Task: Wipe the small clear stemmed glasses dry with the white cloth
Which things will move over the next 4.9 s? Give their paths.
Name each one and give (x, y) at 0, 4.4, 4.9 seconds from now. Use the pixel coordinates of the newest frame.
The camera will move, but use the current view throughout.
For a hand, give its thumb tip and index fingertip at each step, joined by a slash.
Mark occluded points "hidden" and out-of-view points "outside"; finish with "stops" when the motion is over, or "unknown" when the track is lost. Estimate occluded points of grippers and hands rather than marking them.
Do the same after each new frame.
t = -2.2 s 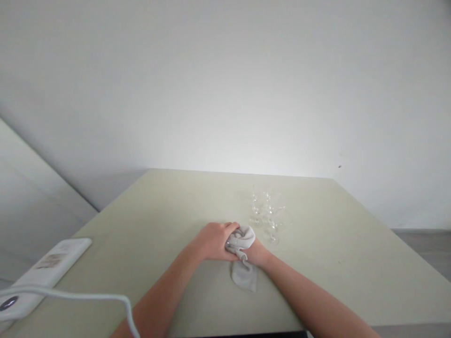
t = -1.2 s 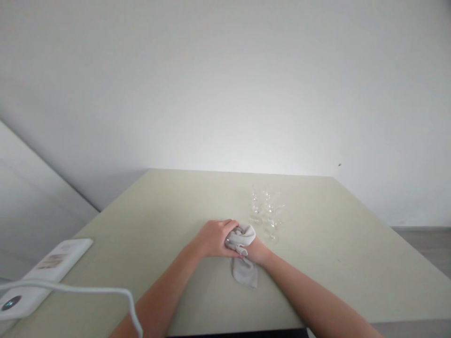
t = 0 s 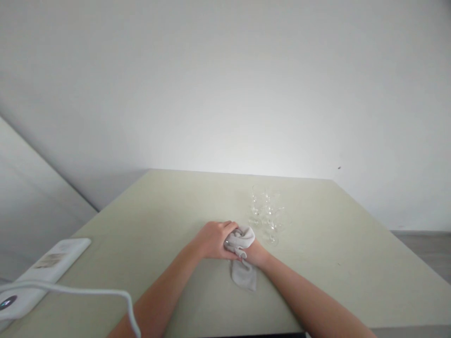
left hand: (241, 261)/(237, 234) (244, 243)/(236, 234) (245, 248)/(239, 234)

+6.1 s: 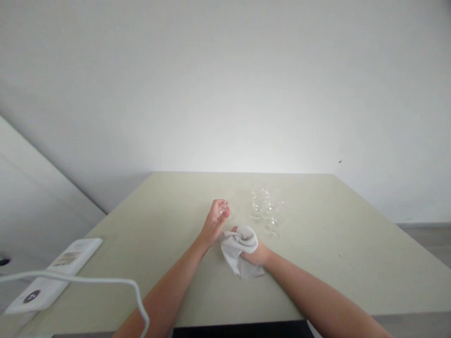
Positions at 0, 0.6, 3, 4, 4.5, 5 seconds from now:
white cloth: (240, 251) (234, 273) hidden (240, 278) (249, 281) (246, 284)
small clear stemmed glass: (225, 209) (247, 224) (259, 221) stops
left hand: (228, 210)/(228, 207) (251, 235)/(247, 220) (248, 238)/(237, 246) (250, 239)/(238, 248) (251, 238)/(241, 247) (247, 235)/(241, 243)
right hand: (230, 248)/(232, 245) (226, 279)/(223, 276) unknown

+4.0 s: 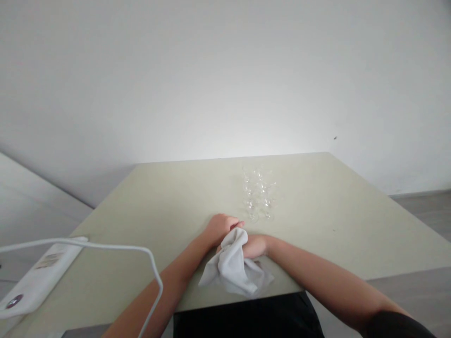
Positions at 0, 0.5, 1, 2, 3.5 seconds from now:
white cloth: (233, 263) (243, 264) (240, 268) stops
small clear stemmed glass: (247, 177) (247, 177) (247, 177) (247, 177) (180, 189)
small clear stemmed glass: (260, 177) (260, 177) (260, 177) (260, 177) (192, 191)
left hand: (243, 224)/(232, 234) (244, 223)/(235, 233) (240, 220)/(235, 228) (251, 178)/(263, 169) (182, 180)/(188, 173)
right hand: (226, 266)/(226, 264) (234, 271)/(231, 266) (232, 273)/(228, 269) (230, 275)/(224, 270) (228, 273)/(222, 270)

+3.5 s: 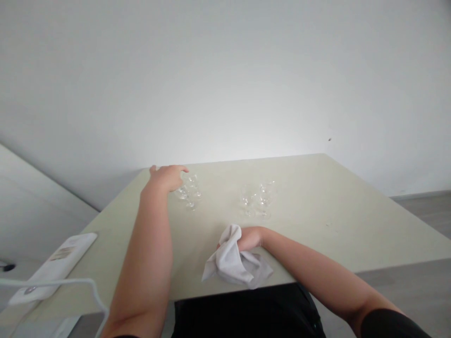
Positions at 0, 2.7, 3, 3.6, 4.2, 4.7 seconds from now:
white cloth: (233, 257) (244, 208) (240, 206) (234, 211) stops
left hand: (182, 179)/(188, 173) (250, 216)/(245, 202) (242, 208)/(236, 198) (240, 205)/(228, 186) (235, 206)/(226, 198) (236, 204)/(234, 199)
right hand: (222, 263)/(218, 262) (236, 199)/(231, 205) (239, 197)/(229, 203) (221, 225)/(219, 209) (241, 194)/(243, 200) (236, 206)/(233, 205)

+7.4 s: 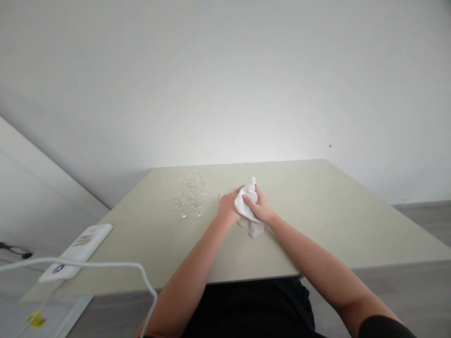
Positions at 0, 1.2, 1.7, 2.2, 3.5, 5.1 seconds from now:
white cloth: hidden (252, 218) (251, 218) (249, 211) hidden (262, 219)
small clear stemmed glass: (234, 201) (235, 201) (234, 200) (236, 200) (238, 202) (243, 190)
left hand: (245, 201)/(245, 191) (240, 197)/(241, 194) (240, 197)/(241, 193) (240, 197)/(240, 194) (240, 205)/(244, 199) (244, 191)/(248, 182)

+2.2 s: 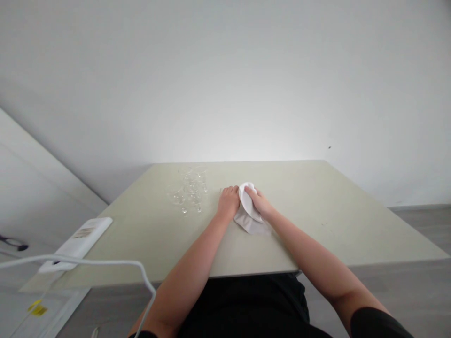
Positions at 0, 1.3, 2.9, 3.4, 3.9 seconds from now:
white cloth: (249, 208) hidden (261, 216) (255, 208) (249, 200)
small clear stemmed glass: (236, 197) (238, 200) (243, 187) (239, 189) (228, 183)
left hand: (240, 194)/(240, 192) (240, 202)/(244, 197) (245, 188)/(248, 180) (249, 191)/(246, 183) (233, 179)/(228, 172)

